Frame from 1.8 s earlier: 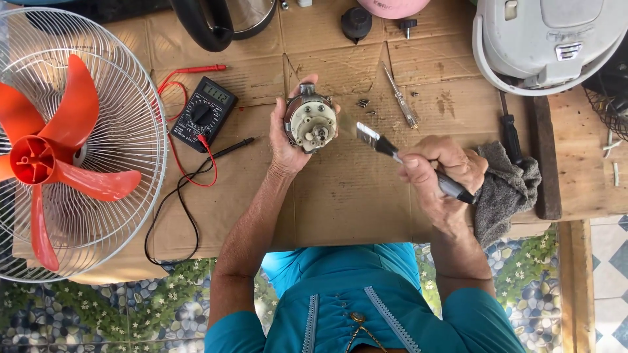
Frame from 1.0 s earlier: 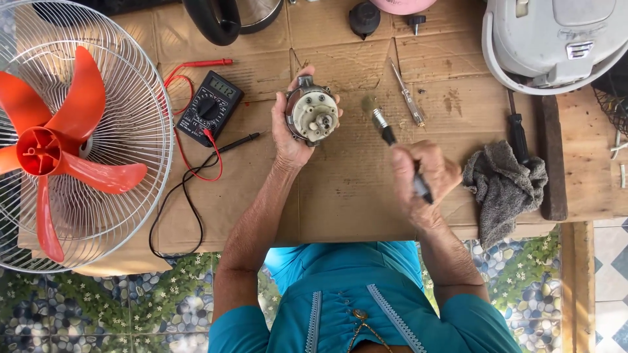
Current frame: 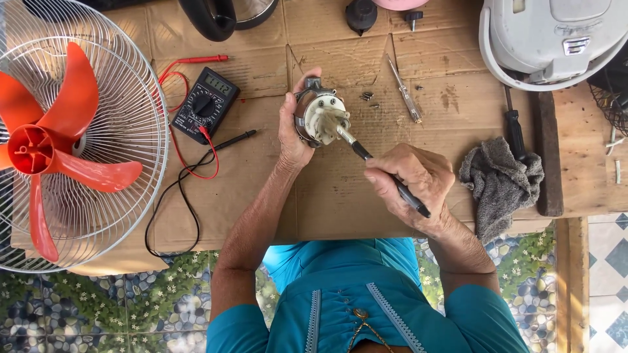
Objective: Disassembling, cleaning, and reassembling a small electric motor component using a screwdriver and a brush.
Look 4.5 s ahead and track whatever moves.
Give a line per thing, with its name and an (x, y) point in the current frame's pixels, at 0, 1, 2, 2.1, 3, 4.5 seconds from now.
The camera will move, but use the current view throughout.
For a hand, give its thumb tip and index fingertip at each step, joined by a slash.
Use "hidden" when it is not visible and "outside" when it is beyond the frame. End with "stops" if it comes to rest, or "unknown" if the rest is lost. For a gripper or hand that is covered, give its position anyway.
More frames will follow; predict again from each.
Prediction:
small electric motor with white plastic gearbox: (321, 116) (333, 127) (330, 129) (331, 129) (322, 123) (321, 116)
black-handled paintbrush: (373, 163) (377, 161) (419, 140) (412, 149) (392, 174) (382, 173)
left hand: (287, 95)/(316, 71) (302, 100)/(330, 79) (306, 99)/(343, 79) (305, 97)/(340, 78) (294, 97)/(326, 75) (288, 98)/(309, 71)
right hand: (366, 172)/(367, 163) (373, 167)/(371, 163) (412, 140)/(413, 143) (407, 149)/(406, 150) (395, 169)/(399, 176) (390, 174)/(388, 171)

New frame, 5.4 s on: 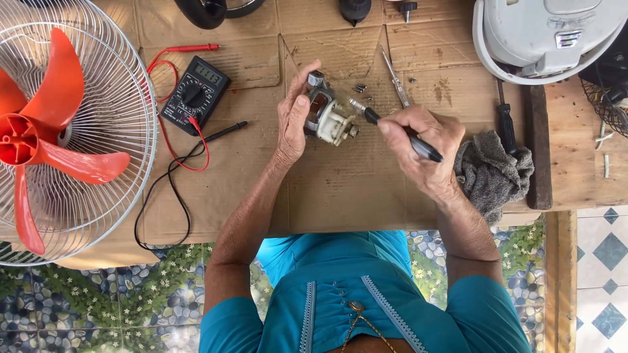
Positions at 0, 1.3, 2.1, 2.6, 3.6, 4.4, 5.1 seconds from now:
small electric motor with white plastic gearbox: (327, 115) (332, 121) (328, 116) (311, 117) (306, 102) (318, 102) (306, 91)
black-handled paintbrush: (385, 125) (401, 155) (381, 139) (379, 120) (375, 136) (341, 149) (342, 147)
left hand: (303, 96)/(316, 66) (311, 103)/(326, 73) (308, 102)/(319, 67) (286, 91)/(319, 67) (273, 80)/(309, 63) (284, 84)/(305, 64) (266, 79)/(287, 64)
right hand: (381, 126)/(390, 129) (390, 156)/(398, 154) (384, 142)/(383, 141) (387, 115)/(384, 121) (377, 125)/(373, 134) (338, 155)/(344, 152) (344, 153)/(345, 152)

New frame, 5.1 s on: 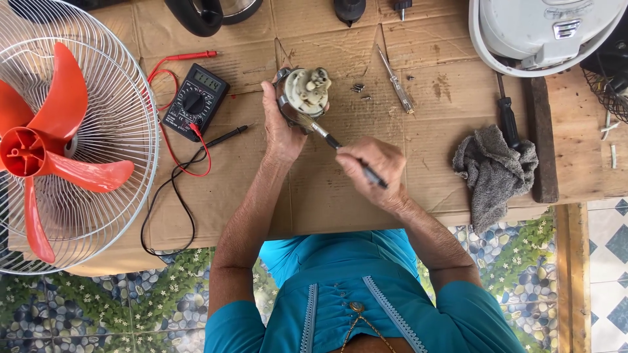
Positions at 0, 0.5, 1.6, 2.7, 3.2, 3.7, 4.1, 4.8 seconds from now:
small electric motor with white plastic gearbox: (303, 93) (284, 93) (289, 110) (217, 100) (222, 97) (248, 96) (296, 100) (298, 101)
black-handled paintbrush: (339, 147) (389, 113) (317, 83) (243, 63) (249, 64) (271, 65) (316, 76) (317, 77)
grey cleaning rag: (495, 173) (495, 173) (495, 173) (321, 80) (303, 111) (386, 161) (477, 196) (435, 40)
left hand: (263, 82)/(284, 67) (246, 79)/(290, 60) (252, 84)/(317, 71) (177, 81)/(230, 43) (184, 79)/(235, 42) (209, 82)/(266, 50) (259, 76)/(317, 64) (265, 77)/(321, 68)
right hand: (341, 153)/(343, 153) (383, 121)/(385, 116) (438, 143)/(465, 123) (328, 75)/(325, 41) (294, 142)/(286, 124) (374, 184)/(372, 169) (464, 208)/(478, 200) (438, 42)/(429, 21)

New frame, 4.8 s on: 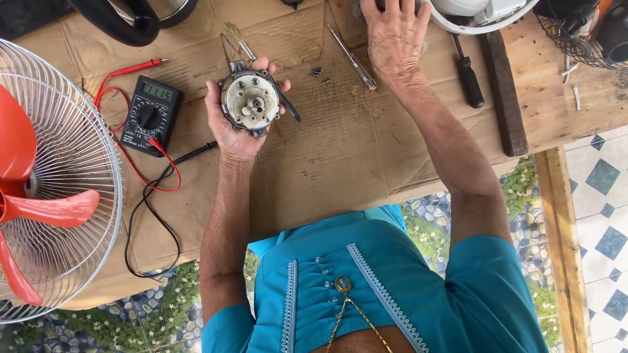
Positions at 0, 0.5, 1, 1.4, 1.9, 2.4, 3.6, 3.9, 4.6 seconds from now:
black-handled paintbrush: (263, 72) (262, 70) (267, 76) (266, 82) (246, 79) (184, 80) hidden hidden hidden
grey cleaning rag: (378, 12) (427, 66) (482, 179) (432, 84) (442, 87) stops
left hand: (208, 82)/(266, 62) (208, 81)/(264, 62) (213, 81)/(270, 62) (218, 85)/(275, 66) (215, 87)/(270, 65) (197, 89)/(256, 61) (192, 85)/(243, 59) (205, 84)/(252, 64) (219, 87)/(263, 72)
right hand: (385, 12)/outside (419, 85)/(417, 72) (487, 190)/(473, 187) (435, 86)/(441, 71) (294, 138)/(302, 97) (284, 59)/(284, 46) (334, 42)/(331, 41) (318, 53)/(319, 51) (317, 39)/(317, 42)

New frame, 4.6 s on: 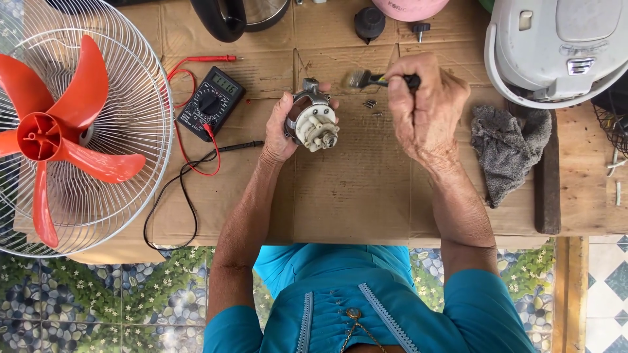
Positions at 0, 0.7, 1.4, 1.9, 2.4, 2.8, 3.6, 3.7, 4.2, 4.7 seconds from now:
small electric motor with white plastic gearbox: (313, 122) (309, 116) (297, 107) (301, 107) (300, 105) (293, 101) (292, 97) (295, 100) (297, 109) (299, 116)
black-handled paintbrush: hidden (478, 53) (454, 116) (462, 111) (460, 96) stops
clear-handled tester screwdriver: (414, 105) (414, 105) (414, 105) (414, 105) (414, 105) (413, 92) (423, 70) (422, 70) (405, 91) (399, 95)
left hand: (287, 94)/(327, 91) (280, 90)/(322, 81) (263, 85)/(310, 79) (268, 86)/(312, 81) (267, 84)/(310, 80) (259, 84)/(308, 77) (255, 83)/(310, 78) (257, 82)/(311, 80) (262, 84)/(314, 77) (267, 87)/(320, 80)
right hand: (397, 75)/(393, 78) (481, 39)/(475, 36) (437, 145)/(450, 131) (436, 138)/(449, 128) (403, 125)/(425, 118) (408, 118)/(423, 116) (421, 92)/(431, 96) (420, 91)/(430, 94) (412, 109)/(423, 109) (402, 119)/(416, 118)

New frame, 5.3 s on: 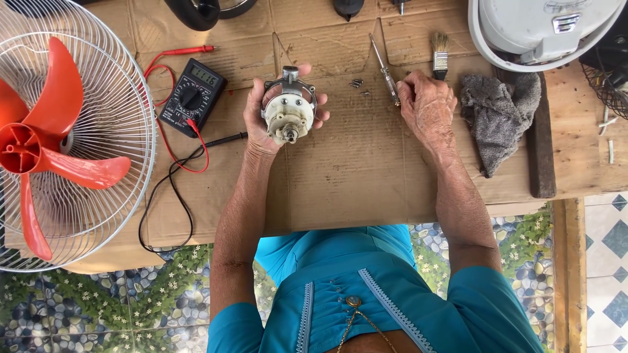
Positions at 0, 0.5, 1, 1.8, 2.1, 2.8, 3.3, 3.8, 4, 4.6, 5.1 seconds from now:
small electric motor with white plastic gearbox: (289, 110) (288, 103) (283, 96) (295, 85) (297, 82) stops
left hand: (255, 80)/(308, 68) (255, 77)/(305, 65) (247, 73)/(297, 61) (250, 73)/(290, 53) (254, 71)/(284, 54) (256, 71)/(287, 56) (258, 67)/(293, 55) (255, 69)/(290, 55) (253, 68)/(293, 53) (253, 68)/(298, 54) (255, 69)/(302, 56)
right hand: (404, 83)/(409, 87) (419, 68)/(415, 69) (413, 77)/(413, 70) (331, 89)/(331, 83) (326, 89)/(329, 81) (327, 85)/(322, 89) (331, 87)/(322, 89) (328, 86)/(322, 87) (330, 86)/(323, 87) (331, 85)/(327, 85) (328, 87)/(330, 88)

